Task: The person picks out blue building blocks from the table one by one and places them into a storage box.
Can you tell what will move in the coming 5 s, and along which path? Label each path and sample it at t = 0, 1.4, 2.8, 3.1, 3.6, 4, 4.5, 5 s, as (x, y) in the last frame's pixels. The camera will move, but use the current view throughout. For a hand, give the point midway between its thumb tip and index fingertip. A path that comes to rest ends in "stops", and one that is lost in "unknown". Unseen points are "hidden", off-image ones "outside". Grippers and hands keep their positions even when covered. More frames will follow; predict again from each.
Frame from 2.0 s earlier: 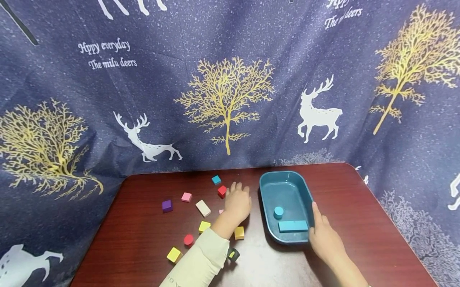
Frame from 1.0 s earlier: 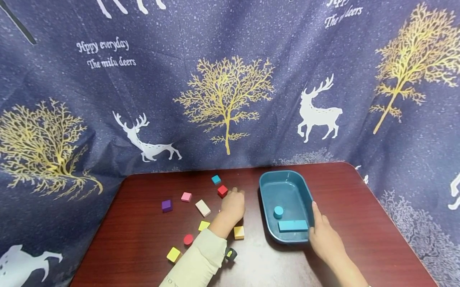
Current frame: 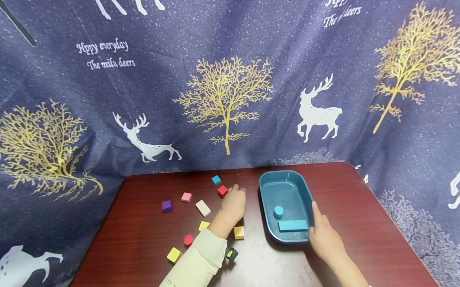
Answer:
left hand: (242, 199) (253, 187) (274, 191) (276, 193) (277, 194) (279, 196) stops

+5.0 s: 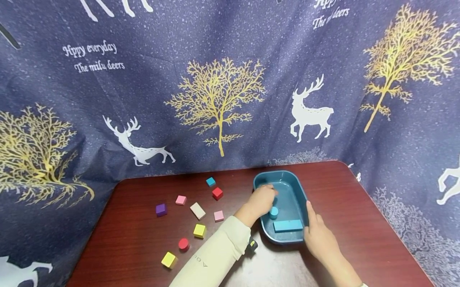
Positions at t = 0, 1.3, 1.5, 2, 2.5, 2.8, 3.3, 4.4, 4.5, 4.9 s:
left hand: (273, 199) (282, 189) (280, 187) (264, 182) (251, 179) (242, 178) (227, 176) (212, 184) stops

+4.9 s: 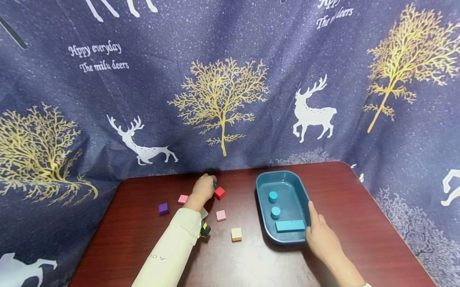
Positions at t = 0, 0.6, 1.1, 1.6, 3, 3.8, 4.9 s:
blue square block: (214, 183) (217, 182) (219, 180) (228, 176) (267, 186) (288, 201) (293, 206)
left hand: (212, 185) (215, 183) (218, 180) (227, 177) (268, 185) (290, 200) (293, 207)

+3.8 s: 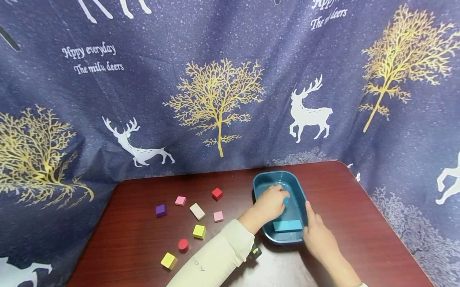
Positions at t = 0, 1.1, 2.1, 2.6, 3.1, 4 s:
left hand: (287, 201) (291, 207) (291, 202) (285, 196) (272, 191) (253, 193)

